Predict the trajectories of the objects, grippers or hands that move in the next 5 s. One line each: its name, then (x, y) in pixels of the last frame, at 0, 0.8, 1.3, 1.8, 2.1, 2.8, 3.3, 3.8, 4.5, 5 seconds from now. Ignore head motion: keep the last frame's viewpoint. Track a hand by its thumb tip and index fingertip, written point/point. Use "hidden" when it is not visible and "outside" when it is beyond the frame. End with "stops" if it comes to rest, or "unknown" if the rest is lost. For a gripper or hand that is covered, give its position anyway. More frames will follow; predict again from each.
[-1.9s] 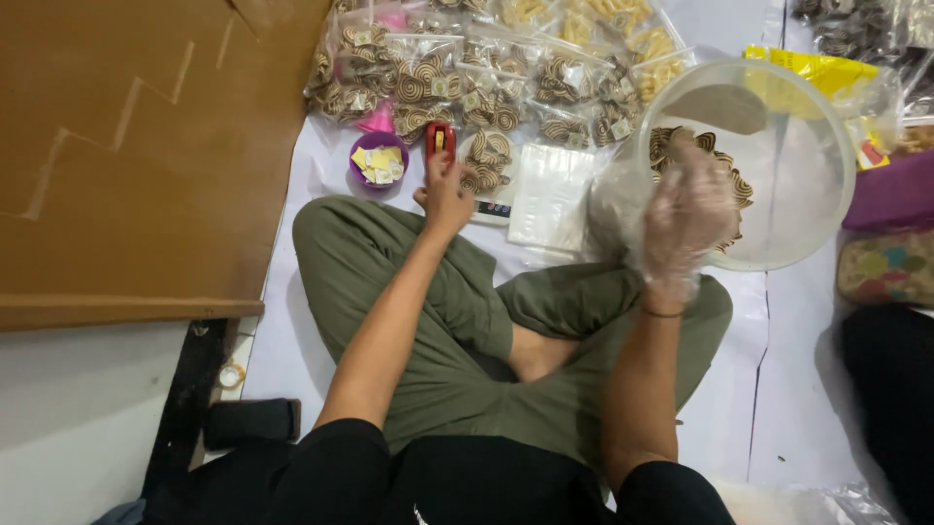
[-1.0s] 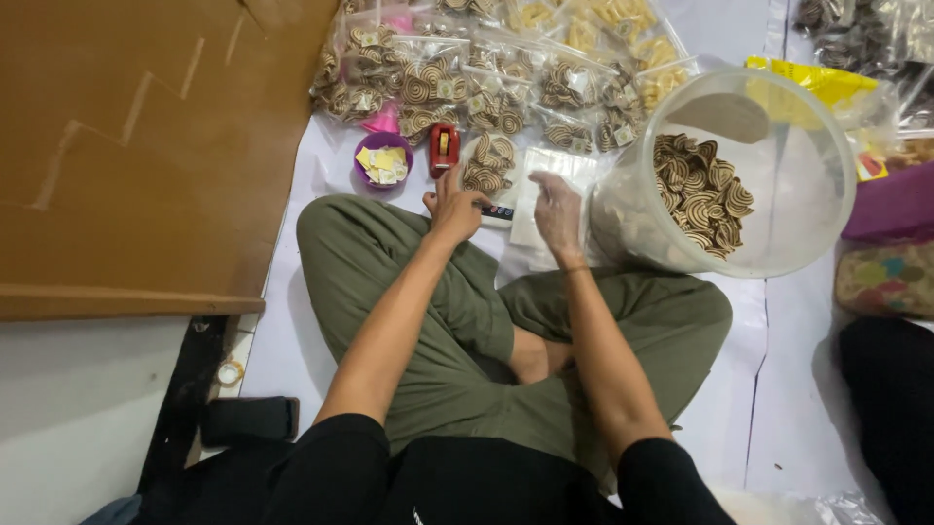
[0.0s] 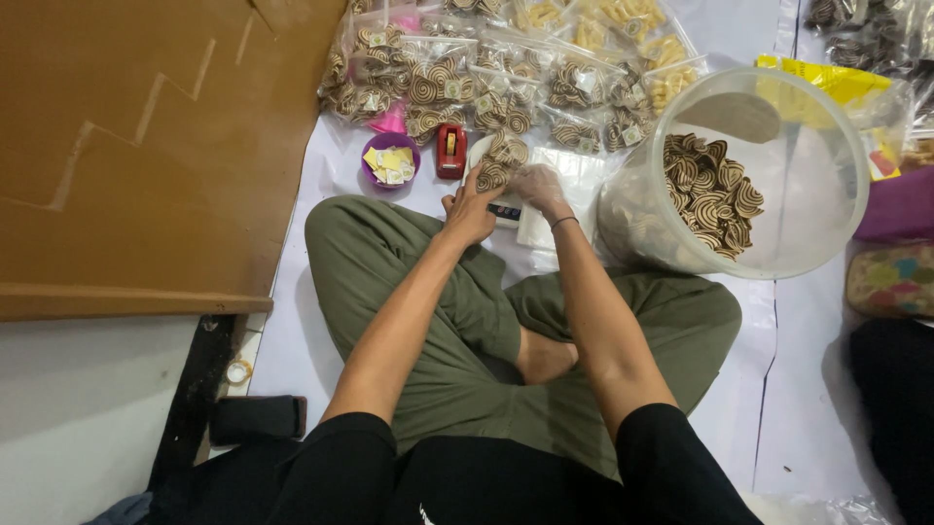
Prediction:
small brown spiral cracker piece: hidden hidden hidden (545, 168) (560, 175) (555, 181) (553, 185) (557, 187) hidden hidden
left hand: (487, 216)/(504, 192) (489, 218)/(504, 193) (490, 219)/(504, 194) (484, 212)/(500, 191) (448, 181)/(454, 151) (450, 178)/(456, 151) (458, 181)/(465, 158) (454, 178)/(461, 155) (467, 191)/(480, 179) (482, 215)/(500, 189)
right hand: (503, 177)/(509, 182) (518, 164)/(519, 164) (516, 164)/(523, 168) (554, 175)/(555, 176) (574, 183)/(570, 185) (712, 156)/(707, 159) (559, 186)/(561, 188) (559, 184)/(558, 177) (554, 186)/(546, 176) (516, 193)/(526, 170)

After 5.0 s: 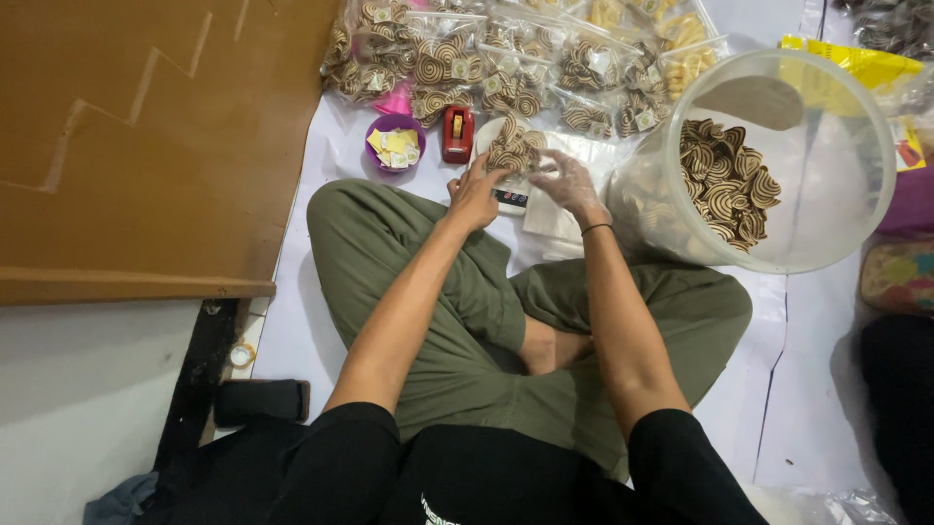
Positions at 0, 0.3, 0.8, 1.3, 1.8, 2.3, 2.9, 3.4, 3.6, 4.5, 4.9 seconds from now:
thin brown cracker fragment: hidden hidden hidden hidden (558, 148) (593, 154) hidden hidden hidden hidden hidden
left hand: (492, 201)/(511, 174) (493, 199)/(507, 186) (495, 202)/(505, 180) (494, 203)/(503, 179) (492, 200)/(502, 177) (449, 163)/(459, 133) (452, 168)/(462, 134) (475, 165)/(487, 143) (485, 179)/(501, 162) (491, 188)/(492, 152) (489, 190)/(497, 188)
right hand: (527, 179)/(538, 154) (530, 174)/(540, 151) (521, 171)/(541, 155) (518, 167)/(539, 143) (566, 150)/(573, 136) (595, 153)/(600, 143) (747, 162)/(737, 153) (571, 168)/(585, 157) (531, 168)/(549, 170) (540, 137)/(545, 142) (538, 147)/(541, 147)

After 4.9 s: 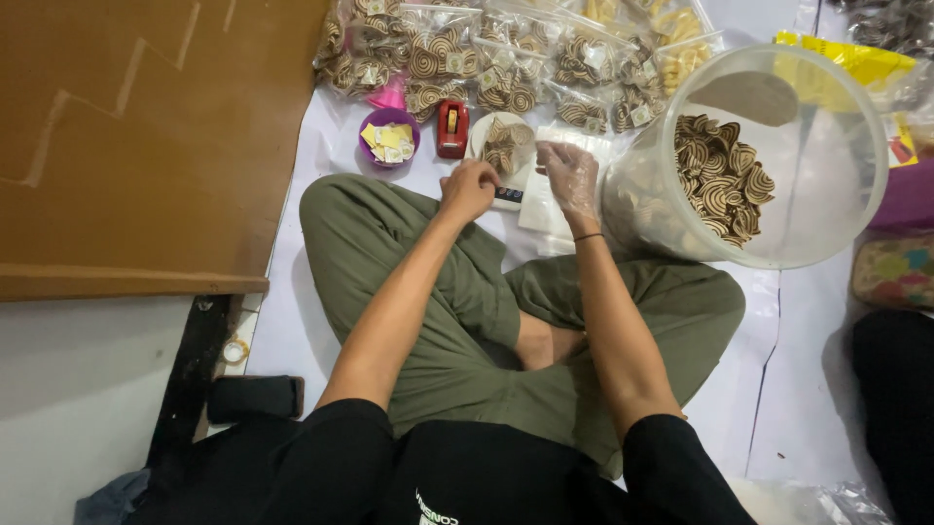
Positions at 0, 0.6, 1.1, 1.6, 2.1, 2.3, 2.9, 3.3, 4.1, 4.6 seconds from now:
small clear bag of spiral crackers: (504, 146) (503, 143) (503, 143) (503, 138) (525, 140) (529, 122) (506, 142) (506, 142) (507, 139) (504, 128)
left hand: (487, 185)/(495, 184) (458, 158)/(469, 141) (453, 155)/(463, 134) (488, 186)/(499, 175) (484, 179)/(498, 172) (475, 178)/(491, 173) (482, 177)/(498, 172) (461, 157)/(473, 142) (493, 186)/(510, 185) (486, 183)/(501, 169)
right hand: (537, 142)/(540, 142) (588, 155)/(588, 139) (592, 143)/(592, 135) (541, 133)/(545, 131) (545, 106)/(548, 104) (549, 94)/(548, 92) (562, 133)/(562, 125) (593, 147)/(588, 136) (545, 132)/(548, 125) (545, 154)/(540, 145)

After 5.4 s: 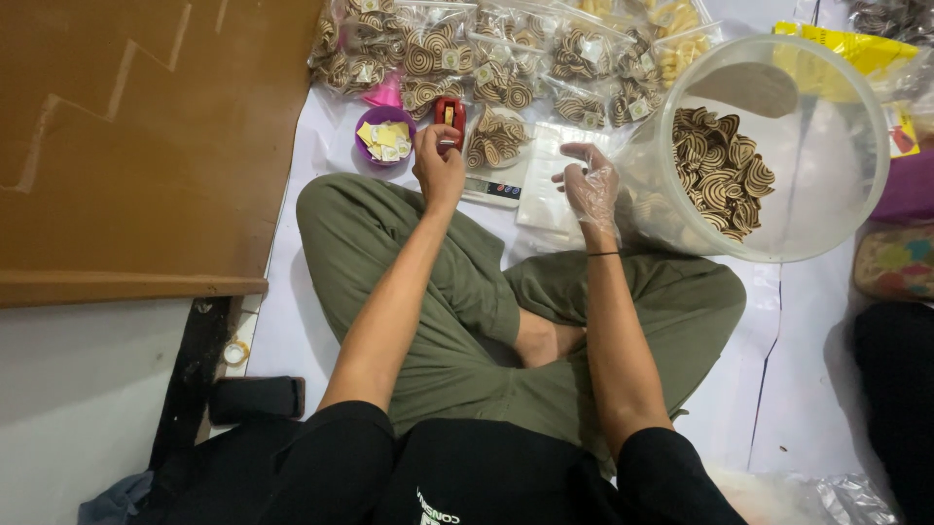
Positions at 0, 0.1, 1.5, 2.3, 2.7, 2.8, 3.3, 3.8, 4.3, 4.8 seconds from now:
small clear bag of spiral crackers: (498, 137) (498, 137) (508, 110) (499, 136) stops
left hand: (448, 155)/(454, 139) (450, 156)/(456, 139) (480, 170)/(500, 155) (464, 158)/(470, 143) (451, 152)/(458, 130) (452, 152)/(457, 130) (483, 174)/(479, 127) (491, 165)/(482, 119) (495, 170)/(487, 121) (488, 168)/(479, 123)
right hand: (570, 166)/(560, 145) (562, 166)/(556, 143) (526, 100)/(522, 94) (580, 158)/(573, 129) (599, 145)/(592, 117) (598, 145)/(592, 116) (580, 148)/(554, 133) (519, 137)/(519, 117) (513, 133)/(513, 124) (523, 124)/(523, 122)

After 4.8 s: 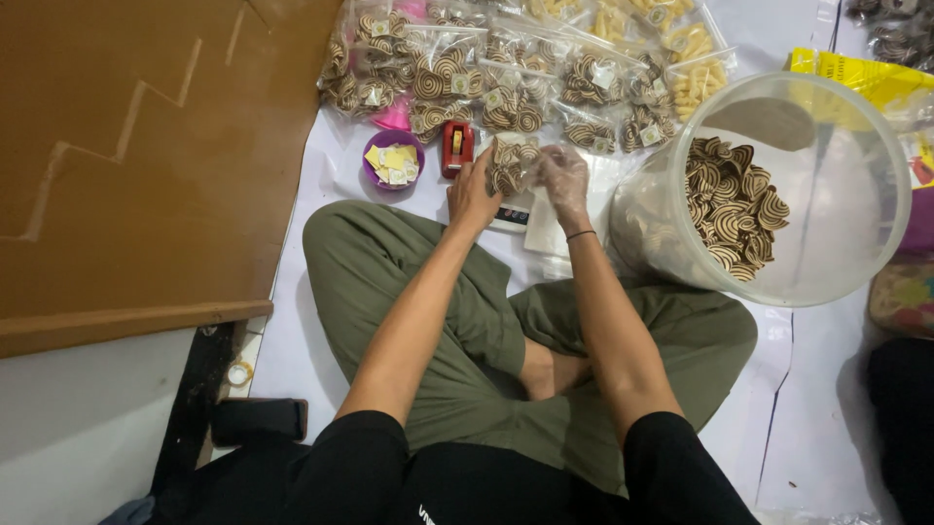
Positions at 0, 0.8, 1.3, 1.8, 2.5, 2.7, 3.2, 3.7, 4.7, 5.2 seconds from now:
small brown spiral cracker piece: hidden hidden hidden hidden hidden hidden (549, 162) (604, 159) (545, 171) (533, 155)
left hand: (498, 196)/(489, 150) (490, 193)/(488, 164) (494, 192)/(491, 171) (489, 190)/(492, 175) (493, 185)/(492, 178) (488, 183)/(490, 178) (492, 183)/(488, 175) (463, 157)/(463, 140) (497, 185)/(495, 163) (494, 189)/(492, 179)
right hand: (534, 154)/(534, 151) (519, 164)/(524, 149) (524, 182)/(517, 181) (528, 188)/(521, 195) (505, 170)/(508, 169) (504, 168)/(509, 168) (549, 158)/(555, 161) (615, 163)/(617, 168) (548, 166)/(554, 171) (536, 151)/(535, 144)

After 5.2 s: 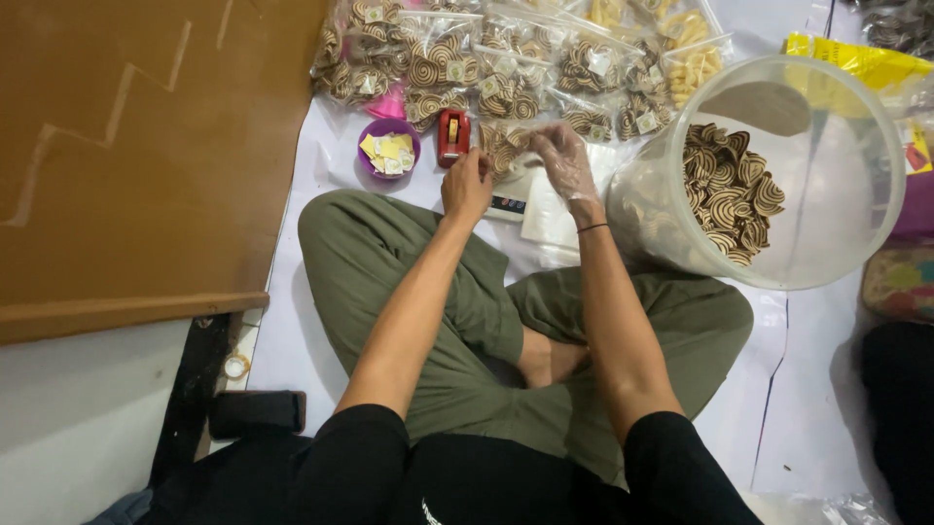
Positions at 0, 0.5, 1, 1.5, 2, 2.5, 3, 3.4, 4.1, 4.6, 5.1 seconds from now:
small brown spiral cracker piece: (528, 141) (537, 149) (588, 158) (591, 159) (578, 165) hidden hidden hidden hidden hidden hidden
left hand: (490, 178)/(487, 167) (497, 173)/(494, 167) (460, 149)/(456, 124) (451, 146)/(448, 123) (501, 173)/(499, 138) (490, 157)/(495, 130) (479, 153)/(481, 129) (477, 154)/(478, 130) (451, 155)/(438, 124) (447, 149)/(438, 121) (455, 150)/(456, 128)
right hand: (531, 137)/(530, 131) (541, 141)/(541, 139) (593, 150)/(597, 155) (604, 154)/(606, 158) (586, 156)/(590, 162) (760, 175)/(763, 187) (660, 162)/(675, 152) (694, 152)/(707, 134) (571, 161)/(576, 164) (585, 187)/(584, 181) (591, 167)/(590, 172)

